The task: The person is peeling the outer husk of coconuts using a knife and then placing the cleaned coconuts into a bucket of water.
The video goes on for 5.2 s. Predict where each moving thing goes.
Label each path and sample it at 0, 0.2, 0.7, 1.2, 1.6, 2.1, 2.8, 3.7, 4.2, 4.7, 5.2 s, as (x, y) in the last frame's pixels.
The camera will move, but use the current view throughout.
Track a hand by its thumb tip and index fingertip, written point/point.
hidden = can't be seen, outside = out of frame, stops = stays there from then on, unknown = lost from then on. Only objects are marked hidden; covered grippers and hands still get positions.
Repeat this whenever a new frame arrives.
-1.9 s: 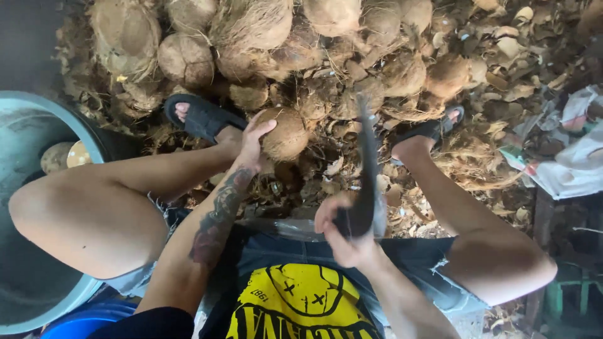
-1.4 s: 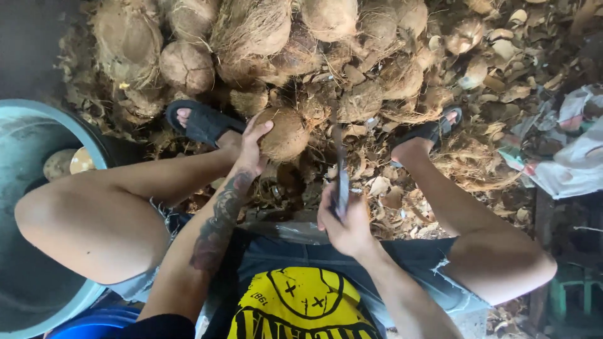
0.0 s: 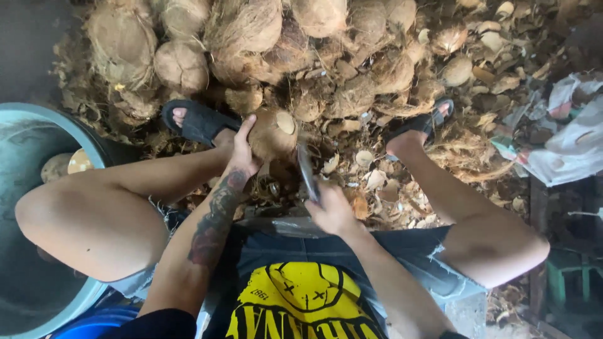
curved machete knife: (307, 171) (316, 169) (316, 179) (319, 184) (334, 196) (359, 194) (303, 170) (378, 178) (345, 165) (315, 167) (322, 176)
left hand: (254, 114)/(268, 114) (247, 112)/(262, 110) (233, 102)/(266, 101) (243, 109)/(267, 107) (241, 114)/(262, 112) (253, 117)/(272, 121) (244, 115)/(263, 112) (244, 116)/(257, 116) (236, 112)/(261, 113) (251, 115)/(269, 117) (230, 96)/(261, 97)
right hand: (311, 204)/(312, 198) (318, 205)/(317, 211) (314, 209)/(312, 212) (310, 207)/(309, 214) (306, 205)/(305, 210) (319, 203)/(323, 205) (304, 204)/(307, 212) (318, 204)/(316, 212) (323, 201)/(319, 205) (310, 216)/(311, 227) (322, 207)/(323, 215)

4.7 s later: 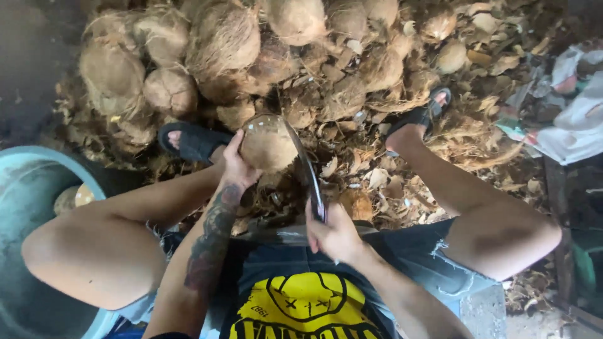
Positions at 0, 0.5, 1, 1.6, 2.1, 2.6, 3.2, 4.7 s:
round brown coconut: (269, 143) (257, 143) (266, 144) (265, 152) (261, 153) (268, 142) (264, 143) (259, 142)
curved machete knife: (309, 174) (320, 181) (319, 185) (314, 186) (301, 178) (300, 169) (319, 171) (308, 173)
left hand: (244, 127)/(263, 127) (219, 112)/(252, 108) (243, 118)/(262, 121) (243, 127)/(260, 128) (245, 135)/(260, 133) (242, 129)/(267, 125) (238, 125)/(260, 123) (252, 131)/(249, 116)
right hand: (309, 224)/(311, 235) (324, 212)/(325, 220) (317, 211)/(321, 226) (315, 216)/(318, 219) (317, 215)/(319, 218) (281, 217)/(287, 214) (319, 206)/(319, 212) (305, 204)/(309, 207)

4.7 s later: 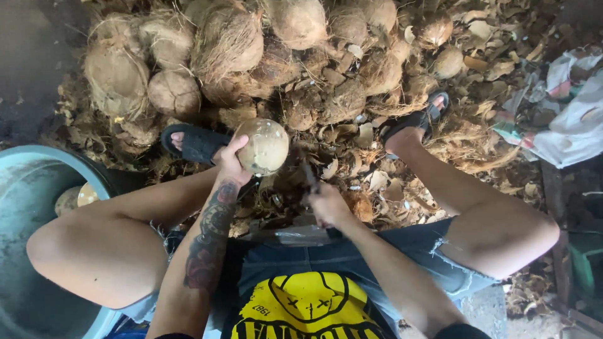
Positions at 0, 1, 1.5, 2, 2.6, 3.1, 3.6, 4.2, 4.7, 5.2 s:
round brown coconut: (261, 147) (265, 148) (265, 148) (258, 145) (270, 141) (267, 136) (265, 143) (266, 148) stops
curved machete knife: (310, 176) (316, 176) (322, 177) (323, 177) (333, 169) (324, 187) (309, 183) (324, 190) (296, 175) (315, 182)
left hand: (254, 135)/(251, 121) (256, 145)/(252, 118) (247, 135)/(257, 124) (227, 123)/(251, 114) (223, 127)/(258, 110) (235, 125)/(250, 116) (244, 127)/(249, 118) (242, 126)/(253, 123) (247, 128)/(252, 128) (248, 135)/(253, 131)
right hand: (307, 207)/(311, 210) (312, 204)/(315, 218) (318, 199)/(319, 203) (321, 204)/(322, 209) (324, 194)/(323, 200) (314, 208)/(313, 215) (303, 206)/(305, 205) (321, 202)/(316, 209) (302, 211)/(304, 198) (299, 220)/(294, 216)

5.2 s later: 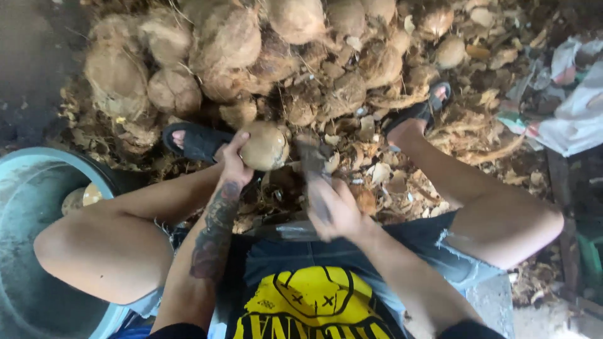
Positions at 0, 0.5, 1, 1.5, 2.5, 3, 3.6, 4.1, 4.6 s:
curved machete knife: (315, 177) (315, 164) (294, 168) (305, 182) (344, 190) (326, 158) (334, 170) (315, 183) (292, 174)
left hand: (247, 133)/(253, 129) (229, 129)/(249, 118) (239, 133)/(252, 131) (247, 132)/(256, 133) (252, 132)/(256, 132) (251, 127)/(256, 125) (235, 127)/(257, 117) (234, 132)/(248, 122) (234, 133)/(251, 130)
right hand: (300, 216)/(295, 211) (304, 199)/(306, 192) (308, 202)/(306, 191) (307, 196)/(307, 196) (315, 203)/(311, 195) (321, 195)/(316, 188) (325, 192)/(323, 180) (304, 197)/(309, 208) (296, 206)/(298, 204)

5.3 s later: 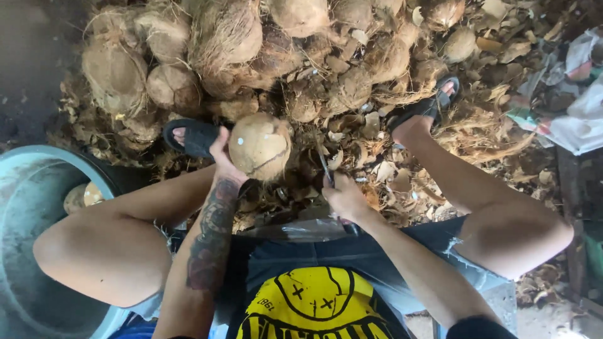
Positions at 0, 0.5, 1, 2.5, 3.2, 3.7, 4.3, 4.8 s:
round brown coconut: (259, 146) (261, 152) (266, 152) (268, 142) (269, 140) (270, 136) (274, 142) (279, 144)
curved machete knife: (327, 171) (321, 174) (317, 180) (305, 164) (295, 176) (286, 187) (290, 169) (342, 150)
left hand: (230, 127)/(252, 123) (245, 124)/(260, 125) (242, 127)/(259, 124) (244, 128)/(264, 123) (247, 124)/(260, 122) (256, 116)/(257, 116) (261, 122)/(264, 126) (249, 126)/(281, 124)
right hand: (322, 197)/(321, 199) (322, 195)/(323, 199) (310, 199)/(312, 206) (306, 198)/(310, 202) (311, 205)/(309, 189) (311, 202)/(307, 193) (312, 196)/(311, 185) (325, 170)/(323, 183)

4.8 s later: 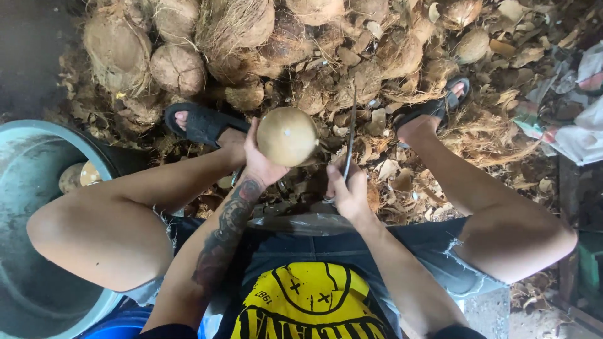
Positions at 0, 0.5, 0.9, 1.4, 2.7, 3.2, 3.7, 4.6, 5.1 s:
round brown coconut: (285, 137) (279, 133) (282, 135) (280, 129) (304, 144) (312, 149) (308, 146) (319, 144) (315, 146)
curved machete knife: (350, 147) (312, 151) (320, 161) (335, 141) hidden hidden hidden hidden hidden
left hand: (256, 117)/(289, 116) (255, 113)/(278, 113) (261, 114)/(283, 117) (257, 110)/(276, 108) (289, 111)/(289, 117) (325, 146)/(321, 128) (297, 119)/(309, 125) (331, 151)/(315, 99) (330, 149)/(333, 127)
right hand: (332, 166)/(328, 179) (301, 173)/(315, 176) (307, 196)/(319, 178) (319, 160)/(335, 158) (324, 125)/(313, 116) (326, 126)/(311, 127) (298, 137)/(300, 131) (335, 116)/(319, 121) (327, 115)/(311, 121)

